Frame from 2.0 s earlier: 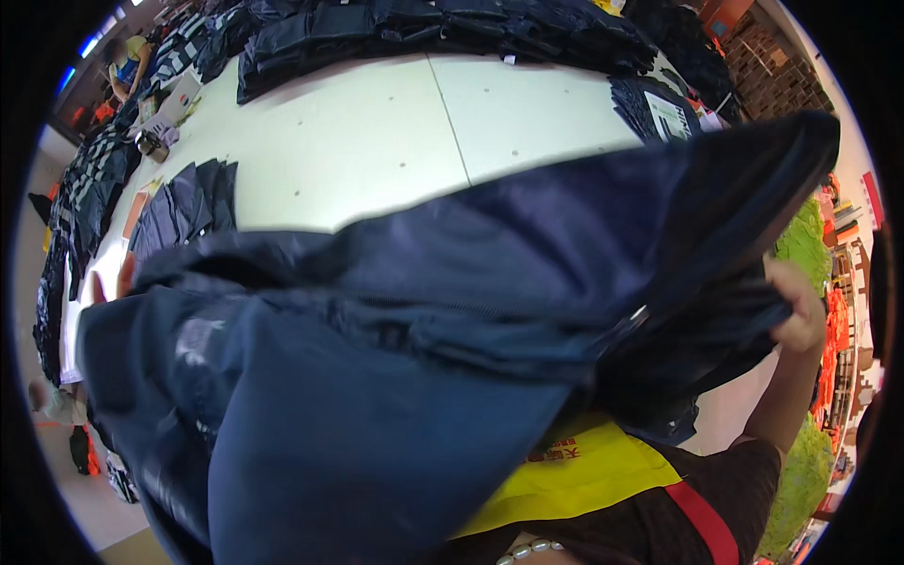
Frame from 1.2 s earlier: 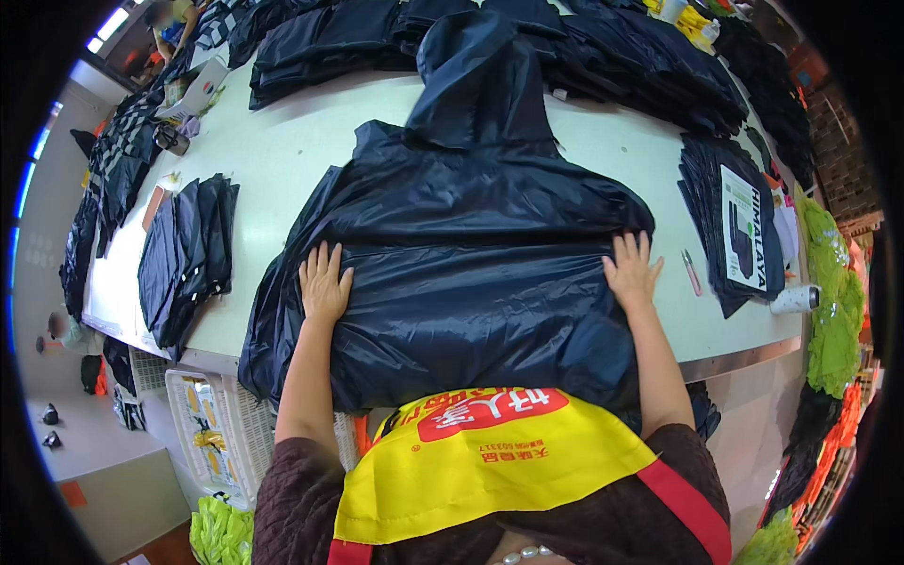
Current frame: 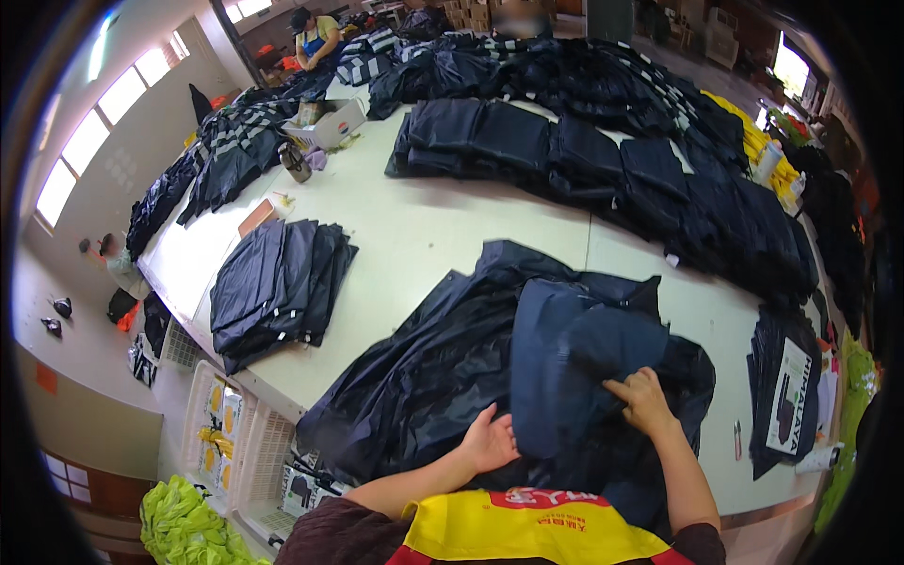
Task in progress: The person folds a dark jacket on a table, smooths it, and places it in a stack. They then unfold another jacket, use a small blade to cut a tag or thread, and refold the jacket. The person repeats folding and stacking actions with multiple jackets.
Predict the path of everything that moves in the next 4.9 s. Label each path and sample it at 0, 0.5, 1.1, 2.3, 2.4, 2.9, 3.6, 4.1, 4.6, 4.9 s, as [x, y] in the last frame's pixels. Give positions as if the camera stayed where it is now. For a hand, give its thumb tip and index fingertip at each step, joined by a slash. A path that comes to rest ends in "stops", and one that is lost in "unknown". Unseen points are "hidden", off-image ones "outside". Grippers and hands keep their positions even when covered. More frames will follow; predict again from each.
dark navy hooded jacket: [523, 381] [539, 414] [556, 429] [541, 420] [537, 421] [524, 411] [520, 404] [524, 404] stops
left hand: [497, 399]/[534, 405] [539, 443]/[540, 431] [525, 435]/[529, 434] [481, 349]/[477, 337] [511, 389]/[511, 376] [532, 441]/[537, 430] [535, 439]/[536, 428] [515, 425]/[512, 418] [452, 281]/[436, 273] [463, 290]/[456, 272]
right hand: [627, 405]/[608, 385] [552, 426]/[546, 412] [531, 448]/[530, 440] [629, 408]/[642, 399] [606, 402]/[617, 385] [595, 377]/[610, 380] [577, 437]/[587, 419] [593, 429]/[594, 429] [562, 438]/[575, 417] [558, 370]/[561, 360]

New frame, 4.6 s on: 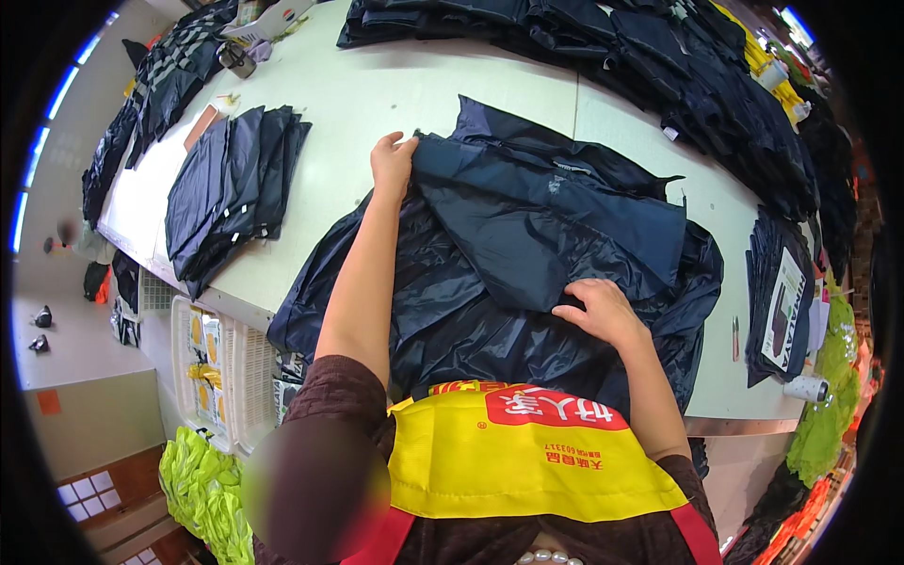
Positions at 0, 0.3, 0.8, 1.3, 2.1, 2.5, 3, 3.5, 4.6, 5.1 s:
dark navy hooded jacket: [508, 268] [517, 270] [541, 274] [562, 280] [533, 274] [523, 272] [528, 265] [532, 266] [539, 271] [530, 281]
small pink thread snips: [736, 339] [736, 339] [736, 339] [736, 339] [730, 340] [721, 280] [542, 211] [537, 208] [558, 217] [733, 287]
left hand: [421, 138]/[403, 133] [435, 143]/[426, 125] [505, 185]/[503, 151] [527, 195]/[528, 189] [483, 168]/[505, 168] [480, 183]/[491, 176] [496, 200]/[503, 191] [505, 208]/[513, 198] [512, 219]/[517, 202] [390, 156]/[385, 147]
right hand: [559, 313]/[571, 290] [555, 230]/[558, 219] [516, 169]/[516, 159] [548, 197]/[550, 191] [725, 340]/[725, 344] [728, 276]/[709, 270] [541, 224]/[544, 217] [546, 218]/[541, 223] [556, 223]/[551, 235] [728, 289]/[727, 294]

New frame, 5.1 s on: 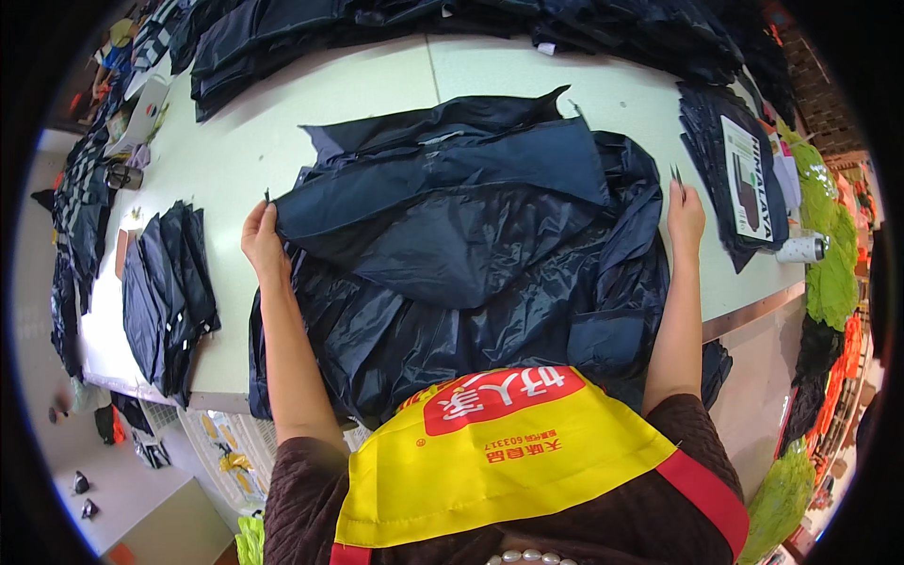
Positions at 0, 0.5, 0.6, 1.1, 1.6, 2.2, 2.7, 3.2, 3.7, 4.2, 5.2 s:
dark navy hooded jacket: [459, 261] [480, 256] [480, 256] [503, 248] [502, 243] [498, 247] [491, 252] [451, 266] [442, 271] [445, 270] [453, 265]
small pink thread snips: [677, 181] [694, 246] [694, 243] [695, 231] [607, 170] [568, 154] [691, 224] [685, 234] stops
left hand: [272, 208]/[267, 200] [498, 196]/[500, 187] [531, 164]/[529, 153] [574, 119]/[566, 122] [544, 113]/[543, 123] [547, 125]/[547, 132] [444, 217]/[443, 195] [508, 270]/[507, 235] [392, 260]/[361, 247] [460, 241]/[471, 210] [469, 249]/[465, 222]
right hand: [672, 185]/[675, 189] [664, 187]/[673, 171] [676, 205]/[686, 189] [695, 248]/[694, 238] [611, 166]/[588, 180] [570, 145]/[556, 162] [691, 230]/[697, 227] [573, 221]/[585, 215] [502, 245]/[483, 215] [496, 268]/[482, 225] [491, 237]/[483, 222]

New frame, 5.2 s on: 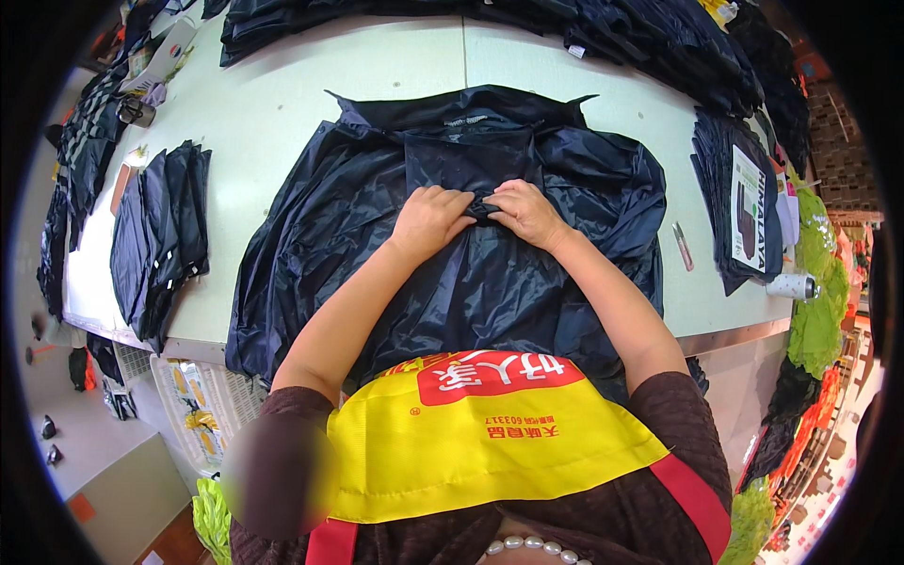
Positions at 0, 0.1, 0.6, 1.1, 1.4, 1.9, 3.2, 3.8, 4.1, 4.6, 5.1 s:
dark navy hooded jacket: [455, 237] [451, 236] [455, 230] [455, 223] [457, 224] [456, 214] [471, 203] [477, 196] [482, 190] [475, 197] [451, 206]
left hand: [471, 225]/[471, 198] [468, 215]/[464, 198] [466, 205]/[465, 189] [468, 174]/[462, 163] [470, 159]/[469, 140] [464, 142]/[471, 128] [483, 98]/[486, 92] [513, 111]/[506, 108] [522, 104]/[513, 97] [537, 108]/[533, 102] [533, 90]/[527, 91]
right hand: [494, 217]/[489, 201] [491, 214]/[485, 194] [485, 203]/[483, 189] [482, 171]/[478, 158] [478, 148]/[477, 142] [467, 103]/[473, 92] [518, 96]/[520, 96] [507, 85]/[508, 84] [558, 83]/[573, 67] [550, 92]/[548, 98] [562, 86]/[560, 93]

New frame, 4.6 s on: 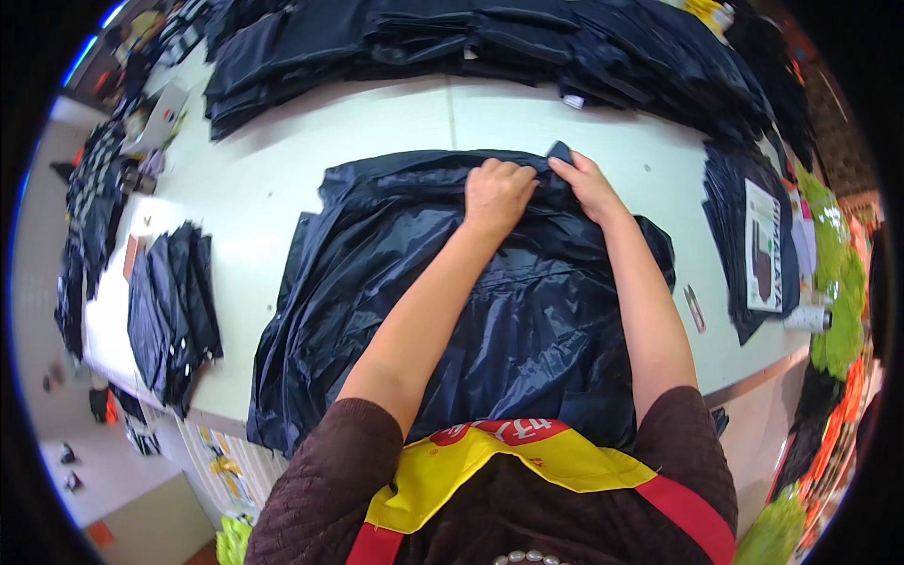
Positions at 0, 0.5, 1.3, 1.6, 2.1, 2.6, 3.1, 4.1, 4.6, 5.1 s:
dark navy hooded jacket: [473, 294] [453, 300] [456, 298] [444, 304] [415, 333] [439, 328] [436, 335] [427, 321] stops
small pink thread snips: [694, 308] [694, 308] [694, 308] [694, 304] [680, 253] [657, 289] [449, 293] [372, 245] [351, 259] [345, 262]
left hand: [535, 184]/[531, 177] [530, 166]/[523, 166] [336, 228]/[303, 235] [325, 239]/[320, 240] [348, 280]/[345, 283] [352, 291]/[350, 289] [359, 292]/[355, 290] [334, 224]/[338, 226] [325, 232]/[333, 232] [336, 234]/[341, 233]
right hand: [550, 160]/[548, 165] [563, 153]/[561, 159] [692, 210]/[695, 199] [697, 302]/[703, 305] [702, 238]/[695, 236] [646, 255]/[655, 258] [466, 266]/[468, 256] [388, 248]/[386, 253] [359, 229]/[352, 261] [355, 233]/[353, 262]

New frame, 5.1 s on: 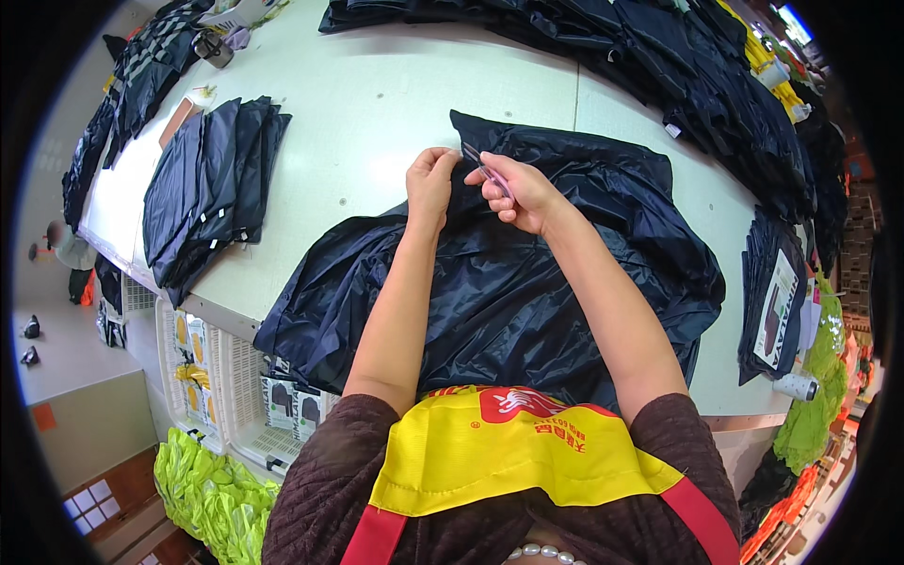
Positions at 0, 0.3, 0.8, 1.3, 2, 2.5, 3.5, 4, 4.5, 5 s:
dark navy hooded jacket: [506, 266] [504, 266] [540, 269] [544, 275] [620, 406] [597, 245] [523, 255] [514, 286] [524, 295] [524, 320]
small pink thread snips: [489, 172] [485, 172] [468, 165] [745, 270] hidden hidden [477, 274] [478, 325] [486, 352] [534, 373]
left hand: [453, 152]/[456, 154] [451, 156]/[452, 159] [444, 163]/[449, 166] [378, 228]/[356, 205] [260, 364]/[247, 313] [380, 74]/[363, 64] [432, 281]/[439, 282] [430, 304]/[448, 296] [461, 326]/[469, 321] [456, 339]/[471, 337]
right hand: [486, 156]/[471, 182] [481, 154]/[469, 182] [469, 156]/[463, 179] [716, 270]/[730, 277] [779, 434]/[793, 405] [812, 196]/[809, 191] [471, 276]/[462, 267] [462, 326]/[471, 300] [495, 336]/[500, 331] [541, 368]/[544, 336]

